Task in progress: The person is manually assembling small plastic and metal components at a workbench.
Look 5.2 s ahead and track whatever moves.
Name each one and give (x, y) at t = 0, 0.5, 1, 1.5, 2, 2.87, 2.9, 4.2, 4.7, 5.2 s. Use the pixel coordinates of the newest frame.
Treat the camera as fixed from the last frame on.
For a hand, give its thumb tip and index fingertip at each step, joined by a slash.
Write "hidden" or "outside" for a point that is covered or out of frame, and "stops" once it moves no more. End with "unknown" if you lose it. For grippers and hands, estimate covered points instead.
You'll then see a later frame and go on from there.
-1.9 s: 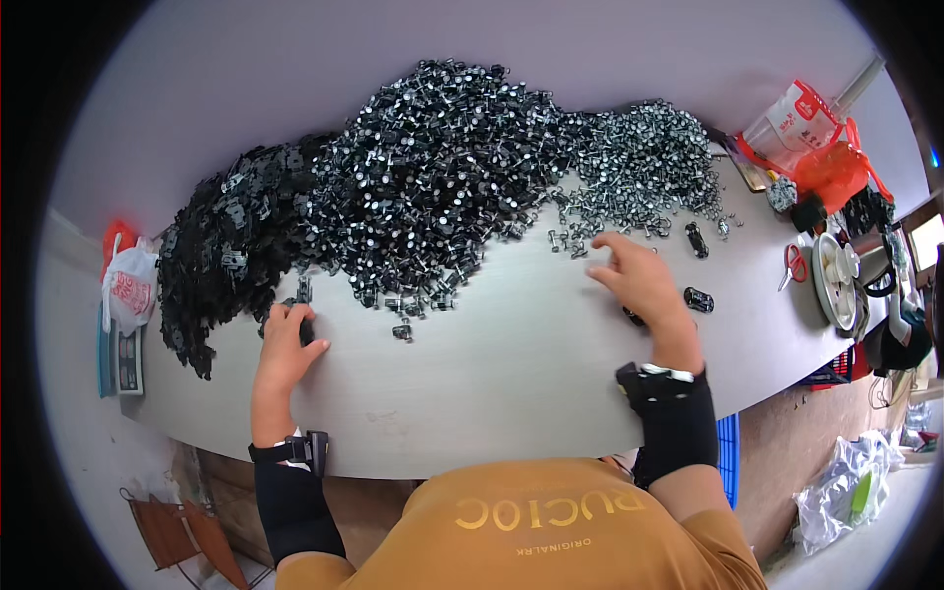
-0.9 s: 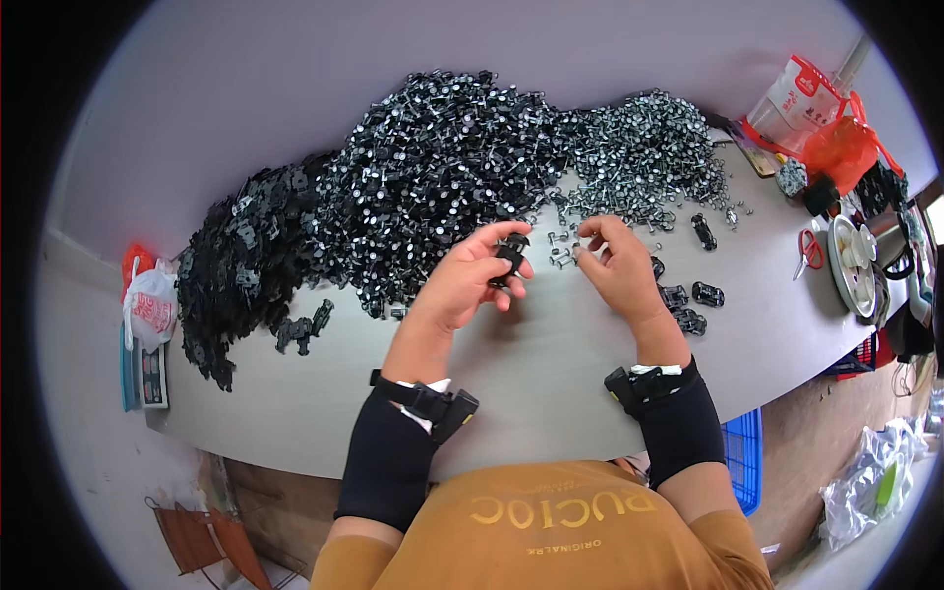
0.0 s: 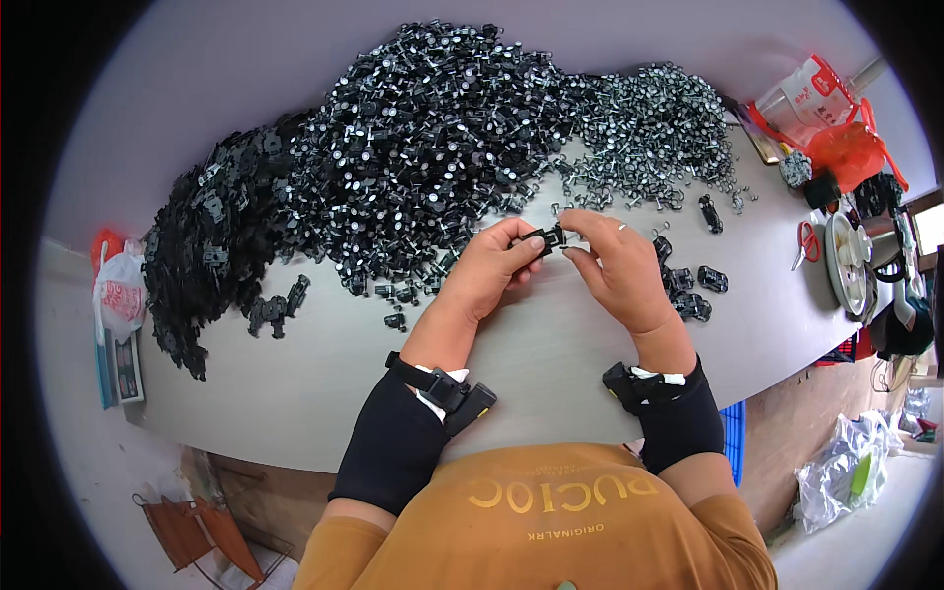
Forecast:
black toy car chassis: (543, 240) (541, 247) (551, 279) (525, 231) (542, 246) (673, 232) stops
black toy car chassis: hidden hidden hidden hidden hidden hidden hidden (265, 294) (279, 285) (421, 212)
black gearbox with wheels: hidden hidden (522, 197) (574, 243) (549, 239) hidden hidden hidden hidden hidden
left hand: (541, 240)/(539, 245) (538, 242)/(537, 247) (556, 277)/(543, 278) (544, 238)/(551, 235) (555, 268)/(561, 269) (449, 283)/(457, 262) (407, 273)/(413, 256) (275, 289)/(268, 283) (284, 280)/(282, 270) (419, 211)/(427, 197)
right hand: (574, 252)/(569, 223) (560, 258)/(555, 233) (525, 207)/(534, 193) (579, 259)/(594, 254) (551, 253)/(567, 256) (658, 257)/(665, 245) (670, 252)/(678, 240) (537, 243)/(534, 237) (622, 204)/(615, 194) (576, 195)/(568, 183)

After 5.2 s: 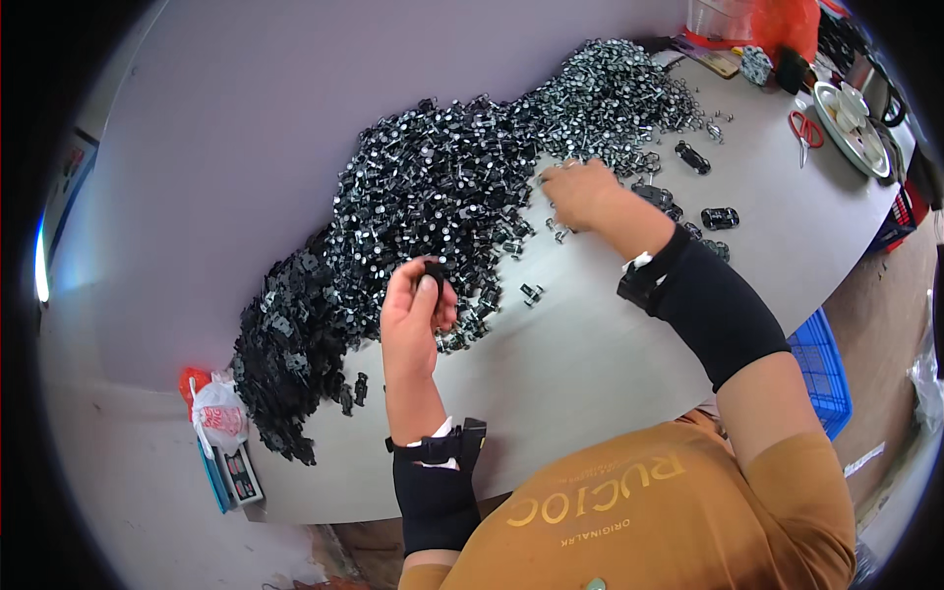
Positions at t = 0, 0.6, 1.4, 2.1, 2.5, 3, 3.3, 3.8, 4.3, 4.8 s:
black toy car chassis: (432, 277) (492, 248) (520, 254) (517, 255) (525, 248) (530, 248) (531, 248) (536, 246) (533, 251) (527, 263)
black gearbox with wheels: (531, 295) (537, 273) (535, 250) (527, 245) (525, 245) (529, 242) (529, 243) (533, 242) hidden hidden
left hand: (429, 277)/(432, 264) (494, 249)/(502, 239) (531, 256)/(530, 248) (530, 254)/(528, 251) (535, 258)/(541, 244) (541, 260)/(551, 260) (543, 261)/(550, 262) (543, 262)/(551, 262) (537, 254)/(540, 246) (535, 256)/(523, 255)
right hand: (564, 204)/(555, 196) (548, 288)/(547, 275) (536, 244)/(537, 247) (531, 249)/(530, 245) (538, 257)/(531, 232) (535, 253)/(535, 229) (537, 256)/(537, 232) (532, 258)/(540, 241) (592, 236)/(597, 226) (582, 223)/(588, 211)

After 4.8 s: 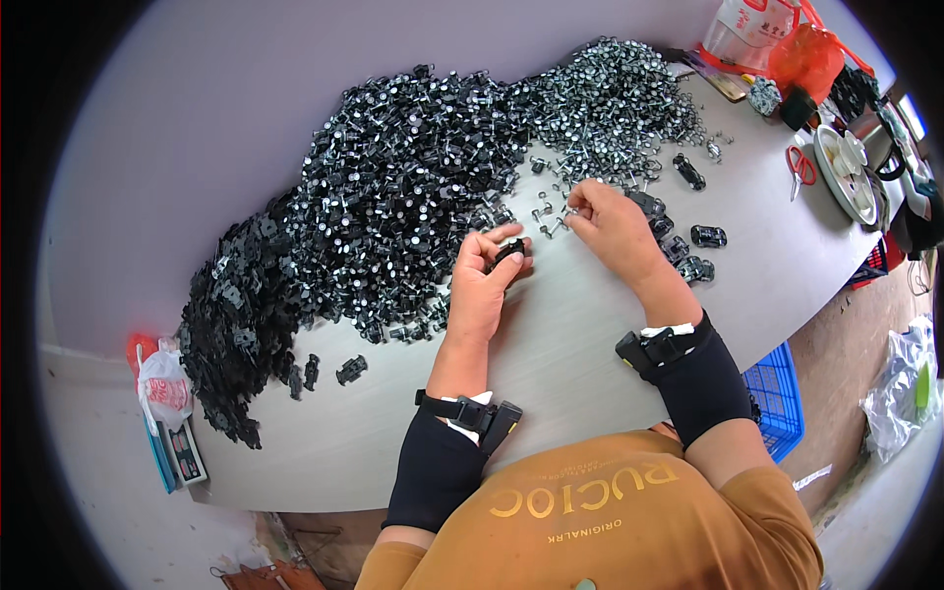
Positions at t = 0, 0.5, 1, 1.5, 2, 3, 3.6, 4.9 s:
black toy car chassis: (509, 254) (511, 237) (527, 246) (526, 254) (657, 233) hidden hidden hidden
black toy car chassis: (351, 370) (351, 370) (351, 370) (351, 370) (351, 370) (405, 287) (521, 243) (522, 250)
small metal wheel axle: (566, 215) (558, 263) (541, 238) hidden hidden hidden hidden hidden
small metal wheel axle: hidden hidden hidden hidden hidden hidden (580, 211) (542, 244)
left hand: (519, 247)/(506, 245) (514, 241)/(519, 247) (528, 254)/(531, 254) (515, 252)/(522, 255) (504, 283)/(507, 274) (416, 297)/(423, 281) (518, 235)/(536, 232) (538, 245)/(542, 247)
right hand: (571, 219)/(580, 208) (568, 276)/(552, 252) (542, 253)/(533, 225) (536, 269)/(524, 239) (659, 239)/(648, 217) (656, 193)/(666, 181) (590, 220)/(582, 205) (557, 252)/(539, 232)

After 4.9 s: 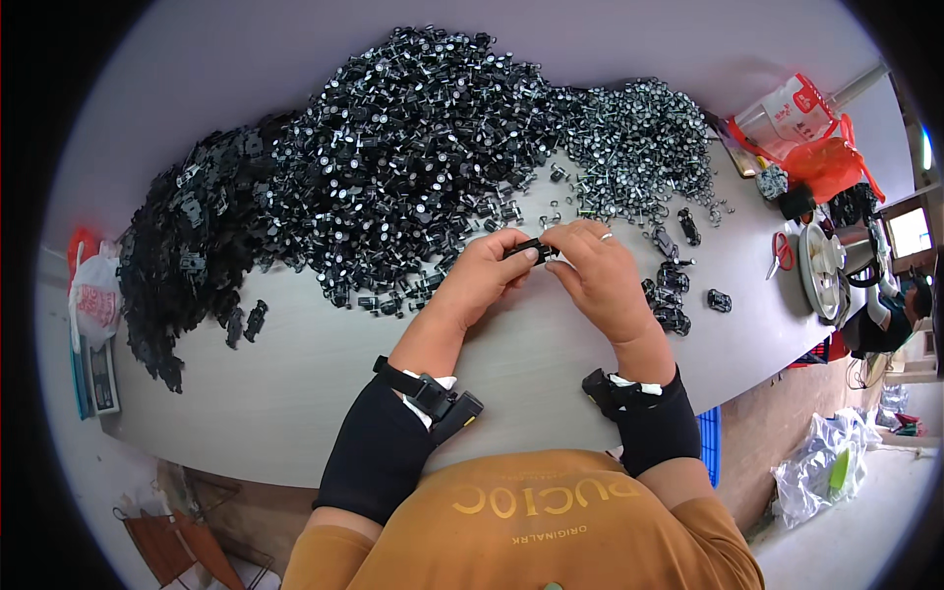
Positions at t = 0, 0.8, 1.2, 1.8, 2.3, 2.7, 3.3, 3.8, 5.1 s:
black toy car chassis: (529, 252) (534, 262) (528, 258) (507, 246) (528, 250) (533, 253) (557, 276) (691, 261) hidden
black toy car chassis: (255, 320) (255, 320) (255, 320) (255, 320) (255, 320) (255, 320) (255, 320) hidden (511, 248)
black gearbox with wheels: hidden hidden (560, 163) (573, 281) (534, 243) (539, 244) (564, 269) hidden hidden
left hand: (540, 252)/(541, 254) (540, 262)/(540, 267) (533, 255)/(541, 253) (526, 241)/(532, 232) (548, 266)/(547, 273) (547, 276)/(551, 279) (563, 305)/(564, 302) (298, 288)/(294, 266) (510, 258)/(516, 240)
right hand: (558, 264)/(550, 240) (553, 253)/(550, 234) (562, 177)/(567, 164) (580, 288)/(583, 274) (538, 258)/(556, 259) (539, 259)/(560, 263) (557, 283)/(568, 269) (677, 260)/(684, 245) (555, 268)/(556, 250)

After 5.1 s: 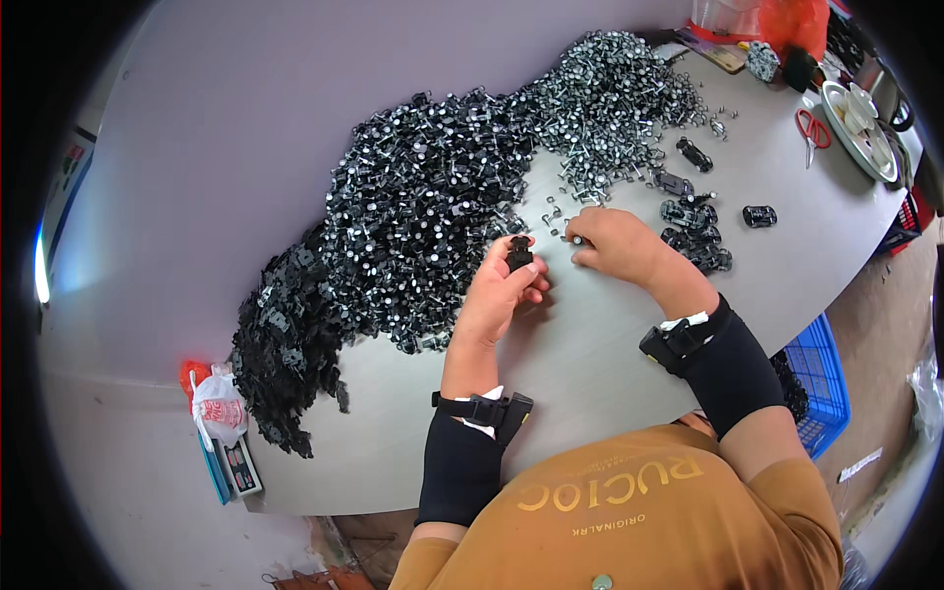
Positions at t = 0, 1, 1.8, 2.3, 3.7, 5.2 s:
black toy car chassis: (519, 257) (538, 262) (547, 274) (529, 279) (524, 263) (676, 197)
small metal wheel axle: (575, 239) (552, 254) hidden hidden hidden hidden
black gearbox with wheels: hidden hidden hidden (539, 218) (535, 253) hidden
left hand: (530, 264)/(532, 245) (539, 264)/(540, 265) (554, 274)/(555, 276) (548, 271)/(546, 271) (558, 272)/(559, 281) (564, 276)/(572, 265)
right hand: (581, 254)/(575, 237) (564, 268)/(553, 241) (552, 250)/(549, 242) (547, 221)/(540, 212) (544, 264)/(559, 258) (666, 221)/(674, 179)

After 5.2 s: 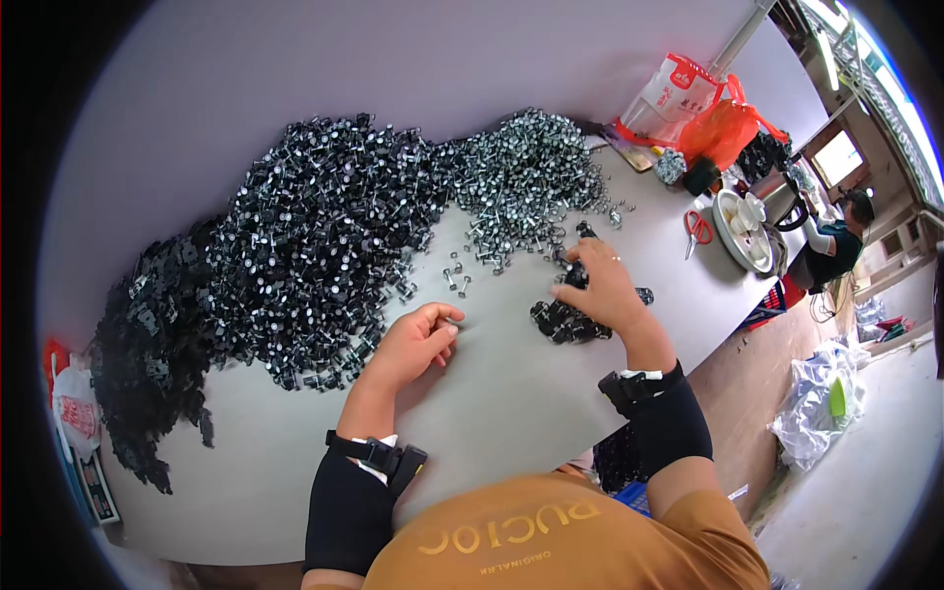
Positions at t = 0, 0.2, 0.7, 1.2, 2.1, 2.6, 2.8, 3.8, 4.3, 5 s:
black chassis with wheels: (587, 232) (587, 232) (587, 232) (587, 232) (589, 237) (649, 323) (684, 412) hidden hidden hidden
bunch of wheeled black chassis: (569, 313) (562, 306) (563, 302) (601, 322) hidden hidden hidden hidden hidden hidden
left hand: (455, 331)/(462, 321) (456, 333)/(463, 323) (453, 337)/(462, 327) (448, 333)/(456, 322) (439, 352)/(444, 343) (318, 423)/(315, 401) (292, 399)/(253, 351) (347, 340)/(274, 303) unknown
right hand: (557, 292)/(571, 256) (542, 319)/(558, 260) (533, 336)/(545, 280) (571, 354)/(580, 315) (601, 285)/(597, 253) (650, 341)/(655, 327) (684, 395)/(690, 386) (609, 349)/(618, 308) (601, 342)/(615, 307) (602, 341)/(615, 311)

